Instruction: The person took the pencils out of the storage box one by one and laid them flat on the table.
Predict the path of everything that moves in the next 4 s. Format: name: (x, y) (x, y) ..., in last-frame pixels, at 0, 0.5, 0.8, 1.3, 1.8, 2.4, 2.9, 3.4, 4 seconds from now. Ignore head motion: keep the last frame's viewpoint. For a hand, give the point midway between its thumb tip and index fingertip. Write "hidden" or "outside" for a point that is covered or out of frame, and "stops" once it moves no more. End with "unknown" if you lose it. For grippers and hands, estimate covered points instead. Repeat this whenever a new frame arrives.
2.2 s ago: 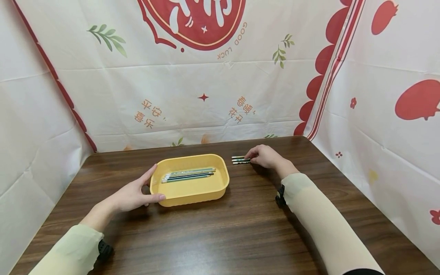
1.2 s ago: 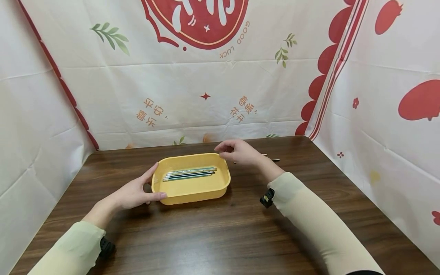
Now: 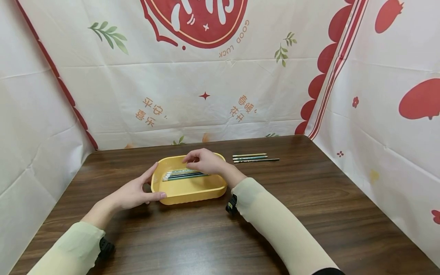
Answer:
teal pencil: (186, 177) (186, 177) (185, 178) (186, 179) (186, 180) (187, 181) (187, 178) (187, 173) (189, 155)
right hand: (192, 164) (192, 170) (192, 175) (194, 177) (194, 180) (194, 181) (191, 178) (189, 175) (192, 156)

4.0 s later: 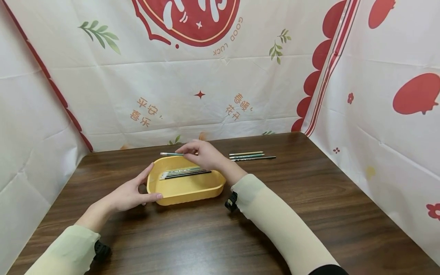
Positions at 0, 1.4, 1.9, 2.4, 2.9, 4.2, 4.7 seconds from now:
teal pencil: (184, 154) (253, 161) stops
right hand: (188, 155) (256, 160) (256, 163) (254, 162) (254, 162) (230, 150) (206, 155)

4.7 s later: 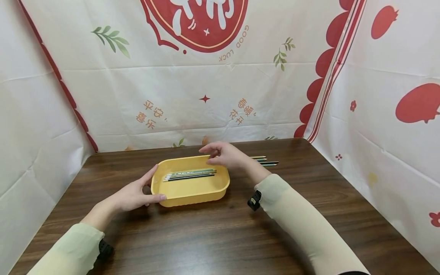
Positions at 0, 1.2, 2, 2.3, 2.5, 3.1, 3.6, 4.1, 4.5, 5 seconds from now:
dark blue pencil: (191, 177) (188, 178) (190, 182) (190, 181) (190, 181) (189, 175) (192, 157) (226, 156) (249, 155) (256, 165)
right hand: (211, 158) (193, 176) (194, 182) (194, 181) (194, 180) (191, 176) (195, 158) (229, 157) (252, 156) (259, 165)

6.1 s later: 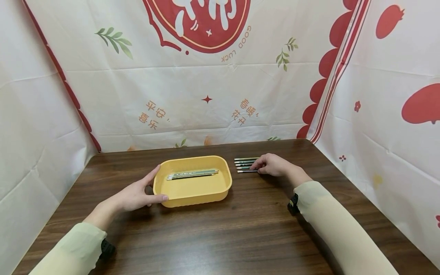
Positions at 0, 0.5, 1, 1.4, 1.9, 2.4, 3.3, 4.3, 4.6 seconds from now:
right hand: (262, 171) (261, 170) (255, 163) (241, 161) (216, 163) (196, 170) (195, 179) (196, 182) (197, 183)

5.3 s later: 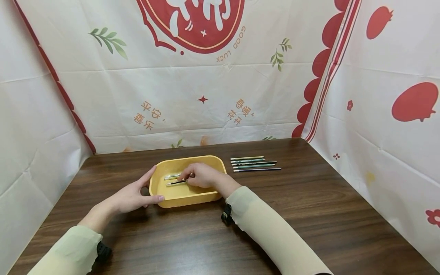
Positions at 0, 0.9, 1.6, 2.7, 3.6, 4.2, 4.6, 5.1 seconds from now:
black pencil: (189, 181) (186, 164) (230, 160) (257, 166) (256, 173) stops
right hand: (190, 181) (188, 166) (230, 161) (260, 166) (257, 175) stops

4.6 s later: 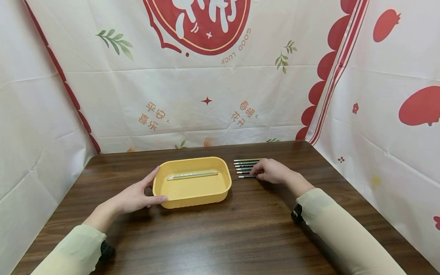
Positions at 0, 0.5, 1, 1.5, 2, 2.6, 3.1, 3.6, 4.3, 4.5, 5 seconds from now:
right hand: (261, 176) (261, 175) (254, 168) (232, 165) (212, 167) (195, 174) (193, 175) (194, 178) (196, 180) (195, 181) (195, 183)

